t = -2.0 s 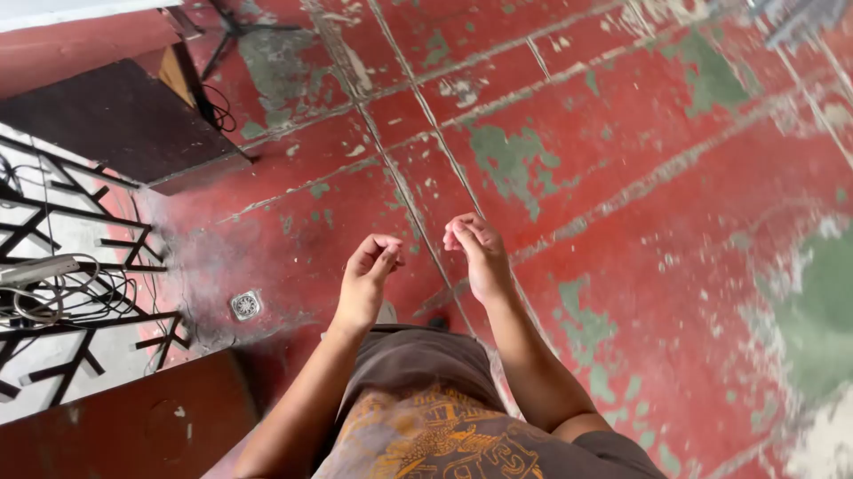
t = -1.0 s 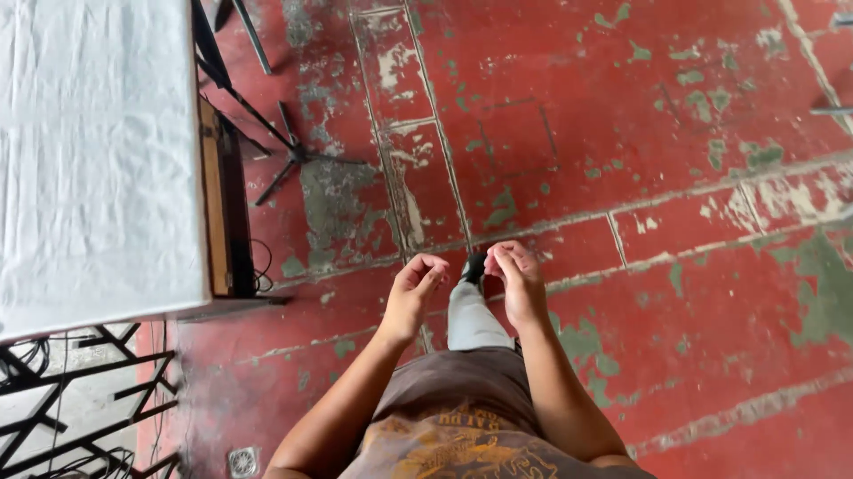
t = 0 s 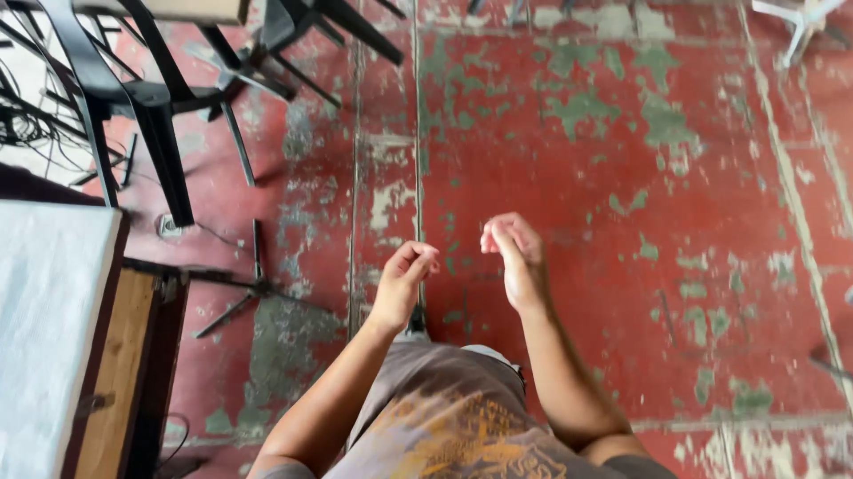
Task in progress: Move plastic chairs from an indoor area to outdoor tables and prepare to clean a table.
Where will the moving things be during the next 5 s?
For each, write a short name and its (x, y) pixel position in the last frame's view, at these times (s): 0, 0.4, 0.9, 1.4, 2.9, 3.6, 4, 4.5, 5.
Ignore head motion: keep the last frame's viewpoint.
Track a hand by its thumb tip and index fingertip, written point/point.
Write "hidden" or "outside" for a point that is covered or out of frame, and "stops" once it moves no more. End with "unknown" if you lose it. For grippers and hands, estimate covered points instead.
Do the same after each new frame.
left hand: (428, 254)/(434, 255) (466, 122)/(469, 126) outside outside outside outside outside outside outside
right hand: (497, 226)/(490, 233) (510, 111)/(503, 118) outside outside outside outside outside outside outside

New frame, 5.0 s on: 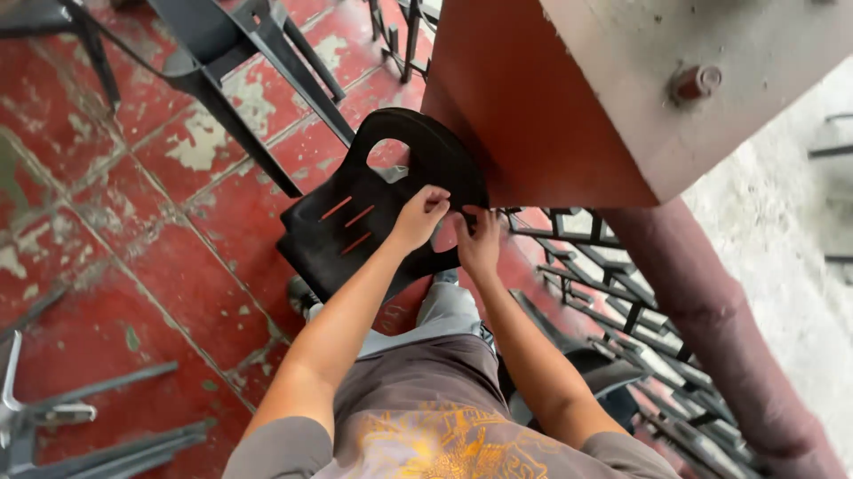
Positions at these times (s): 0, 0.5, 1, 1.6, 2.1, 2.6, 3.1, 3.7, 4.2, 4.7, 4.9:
black plastic chair: (380, 200) (394, 206) (325, 265) (232, 335) (61, 349) outside outside outside outside outside outside
left hand: (447, 203)/(447, 196) (414, 262)/(413, 251) (375, 318)/(361, 290) (261, 437)/(231, 407) outside/(126, 427) outside outside outside outside outside outside
right hand: (457, 217)/(468, 210) (506, 204)/(482, 200) (377, 274)/(366, 290) (187, 378)/(184, 396) outside outside outside outside outside outside outside

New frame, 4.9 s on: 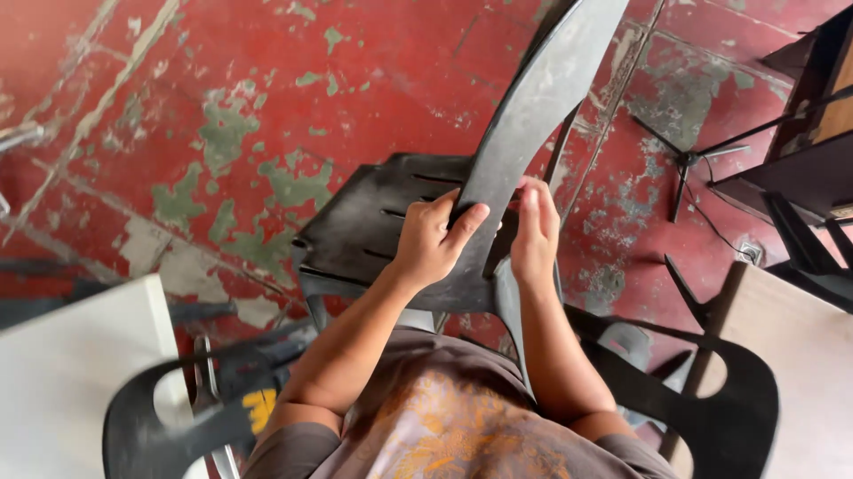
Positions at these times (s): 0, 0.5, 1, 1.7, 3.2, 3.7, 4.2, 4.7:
black plastic chair: (467, 200) (454, 46) outside outside outside outside outside outside
left hand: (484, 206)/(481, 204) (451, 104)/(446, 110) (460, 62)/(460, 54) outside outside outside outside outside
right hand: (534, 184)/(513, 183) outside outside outside outside outside outside outside

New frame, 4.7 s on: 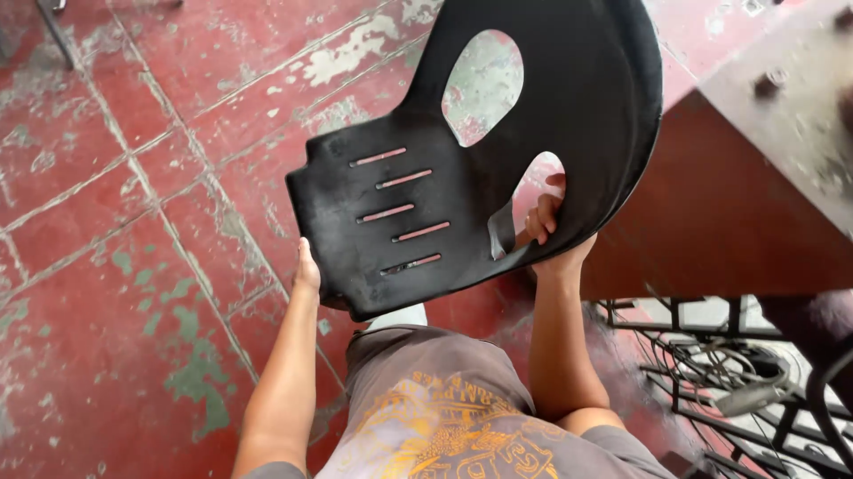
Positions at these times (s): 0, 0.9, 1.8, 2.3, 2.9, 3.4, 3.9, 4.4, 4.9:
black plastic chair: (467, 173) (628, 7) outside (826, 0) outside outside outside outside outside
left hand: (301, 236)/(330, 232) outside outside outside outside outside outside outside outside
right hand: (592, 200)/(554, 180) outside outside outside outside outside outside outside outside

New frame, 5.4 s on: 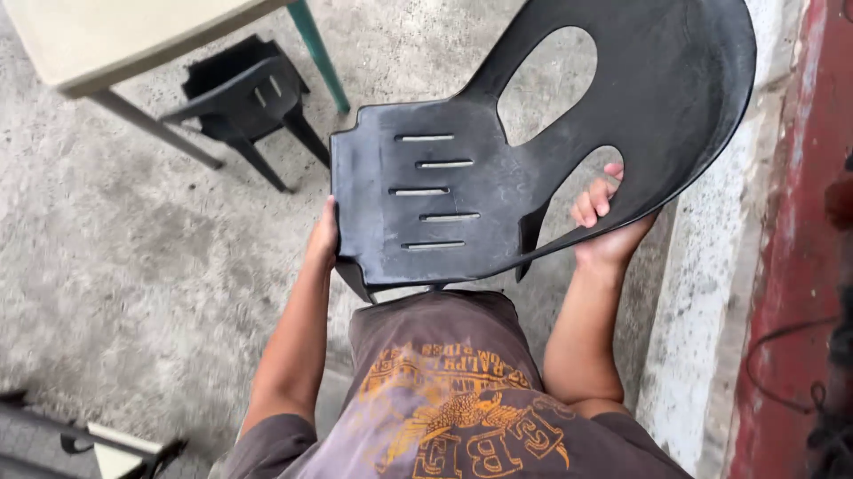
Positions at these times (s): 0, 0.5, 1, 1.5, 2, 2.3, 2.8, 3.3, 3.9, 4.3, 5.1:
black plastic chair: (517, 160) outside outside outside outside outside outside outside outside outside outside
left hand: (331, 198)/(355, 209) (384, 58)/(378, 91) outside/(379, 7) outside outside outside outside outside outside outside outside
right hand: (647, 186)/(612, 177) outside outside outside outside outside outside outside outside outside outside

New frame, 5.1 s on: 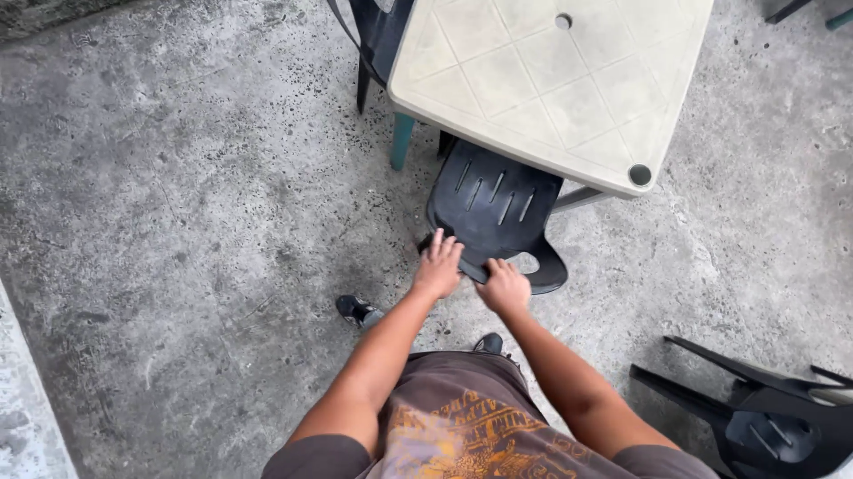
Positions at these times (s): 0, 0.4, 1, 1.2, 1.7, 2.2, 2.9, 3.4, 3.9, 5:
black plastic chair: (493, 216) (485, 217) (481, 177) (481, 177) hidden hidden hidden hidden hidden hidden
left hand: (461, 277)/(459, 244) (377, 262)/(372, 249) (153, 176)/(162, 171) (53, 98)/(62, 93) outside outside outside outside outside outside
right hand: (477, 280)/(487, 266) (404, 253)/(434, 237) (160, 125)/(165, 132) (103, 40)/(110, 53) outside outside outside outside outside outside

